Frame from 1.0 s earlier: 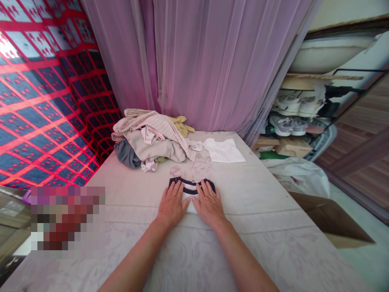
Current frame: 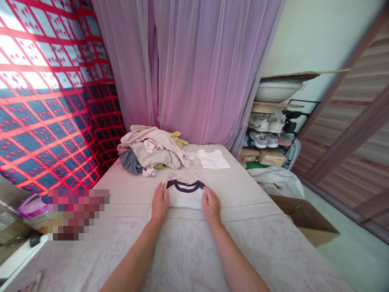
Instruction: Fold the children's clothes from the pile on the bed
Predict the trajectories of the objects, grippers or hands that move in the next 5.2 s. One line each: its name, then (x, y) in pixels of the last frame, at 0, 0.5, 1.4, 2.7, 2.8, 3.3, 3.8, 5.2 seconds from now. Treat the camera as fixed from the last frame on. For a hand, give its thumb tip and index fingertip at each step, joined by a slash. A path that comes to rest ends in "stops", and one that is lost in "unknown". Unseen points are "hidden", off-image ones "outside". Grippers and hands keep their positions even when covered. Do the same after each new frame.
white shirt with dark collar: (185, 196) (184, 184) (184, 184) (184, 184) (184, 184) (184, 181) (185, 178) hidden
plain white child's top: (213, 160) (213, 160) (213, 160) (205, 220) stops
left hand: (166, 190)/(166, 183) (170, 196)/(166, 197) (163, 185)/(162, 179) (168, 185)/(165, 185) stops
right hand: (205, 194)/(203, 188) (201, 199)/(204, 198) (210, 171)/(207, 165) (199, 209)/(197, 213) (204, 183)/(202, 188) (194, 179)/(197, 179) (192, 174)/(191, 172) unknown

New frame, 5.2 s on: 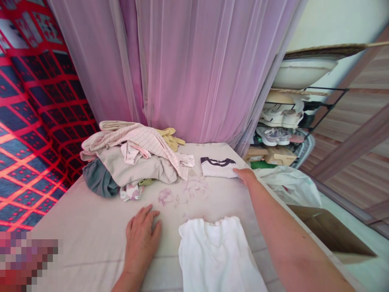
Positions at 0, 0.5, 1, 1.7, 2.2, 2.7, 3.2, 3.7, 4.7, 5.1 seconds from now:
white shirt with dark collar: hidden (223, 169) (225, 168) (230, 166) (227, 167) (227, 168) (225, 167) (228, 167) (236, 193) (235, 192)
left hand: (156, 222)/(158, 214) (156, 221)/(158, 214) (156, 221)/(159, 214) (156, 221)/(158, 214) (156, 220)/(158, 214) (156, 220)/(158, 213) (157, 220)/(158, 214) (157, 221)/(158, 214) (209, 178)/(207, 180) (215, 185)/(213, 184)

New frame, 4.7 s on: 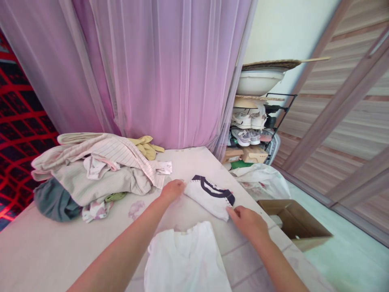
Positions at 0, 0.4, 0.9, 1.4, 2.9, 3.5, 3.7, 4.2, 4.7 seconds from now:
white shirt with dark collar: (209, 197) (210, 196) (209, 181) (199, 172) (203, 174) stops
plain white child's top: (185, 261) (185, 261) (185, 261) (185, 261) (185, 261) (185, 261) (189, 276) (191, 278) (181, 267)
left hand: (183, 184)/(183, 187) (191, 191)/(189, 191) (193, 177)/(191, 167) (187, 185)/(188, 174) (165, 200)/(170, 195) (153, 249)/(151, 242) (162, 264)/(156, 256) (166, 253)/(166, 251) (165, 229)/(168, 218)
right hand: (228, 207)/(233, 216) (225, 201)/(225, 203) (228, 180)/(234, 165) (209, 169)/(210, 163) (208, 180)/(208, 175) (207, 238)/(209, 230) (203, 243)/(205, 238) (203, 241)/(207, 231) (203, 250)/(199, 229)

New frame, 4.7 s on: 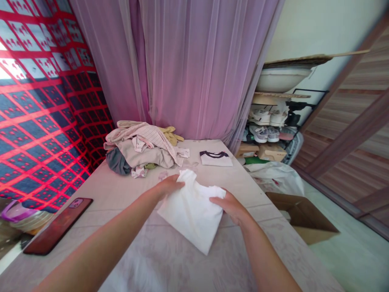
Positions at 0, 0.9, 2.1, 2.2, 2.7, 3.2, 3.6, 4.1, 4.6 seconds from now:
plain white child's top: (193, 209) (180, 195) (168, 206) (169, 206) (176, 205) (168, 206) (166, 207) (161, 180) (153, 167)
left hand: (185, 185)/(187, 181) (191, 207)/(188, 193) (114, 212)/(112, 208) (119, 212)/(115, 207) (130, 212)/(126, 203) (124, 217)/(125, 214) (130, 222)/(131, 219) (126, 173)/(125, 164) (107, 97)/(100, 64)
right hand: (209, 199)/(207, 191) (193, 195)/(188, 195) (190, 176)/(192, 176) (194, 181)/(199, 181) (211, 185)/(215, 187) (162, 179)/(159, 181) (153, 191)/(151, 189) (172, 154)/(172, 145) (206, 118)/(211, 110)

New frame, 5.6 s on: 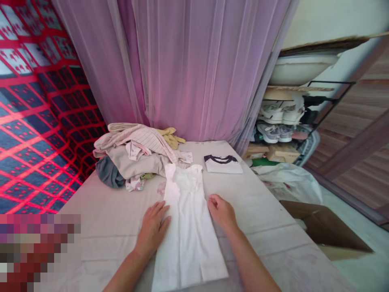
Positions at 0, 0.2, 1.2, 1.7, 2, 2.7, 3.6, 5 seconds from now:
plain white child's top: (188, 227) (188, 227) (187, 229) (190, 247) (190, 231) (190, 225) (188, 220) (192, 237)
left hand: (168, 218)/(169, 208) (166, 234)/(168, 221) (165, 290)/(168, 281) outside (170, 236)/(170, 235) (166, 227)/(163, 212) (163, 223)/(162, 209) (172, 272)/(176, 273)
right hand: (210, 201)/(208, 199) (209, 220)/(209, 213) (220, 262)/(214, 251) (228, 277)/(228, 282) (218, 235)/(215, 232) (217, 225)/(215, 212) (217, 220)/(215, 206) (227, 264)/(220, 262)

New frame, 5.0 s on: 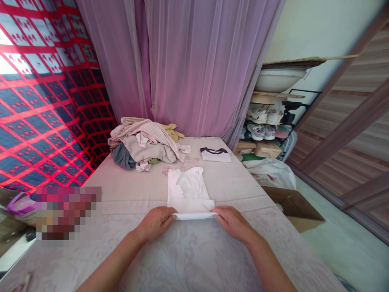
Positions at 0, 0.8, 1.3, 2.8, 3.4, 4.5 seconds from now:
plain white child's top: (190, 197) (189, 205) (189, 205) (191, 208) (191, 207) (188, 206)
left hand: (177, 215)/(179, 219) (178, 186)/(178, 187) (175, 184)/(178, 181) (187, 187)/(194, 181) (187, 187)/(193, 182) (172, 173)/(175, 169)
right hand: (214, 214)/(209, 215) (198, 181)/(197, 175) (196, 176)/(193, 175) (198, 170)/(198, 170) (198, 170)/(195, 171) (189, 177)/(187, 172)

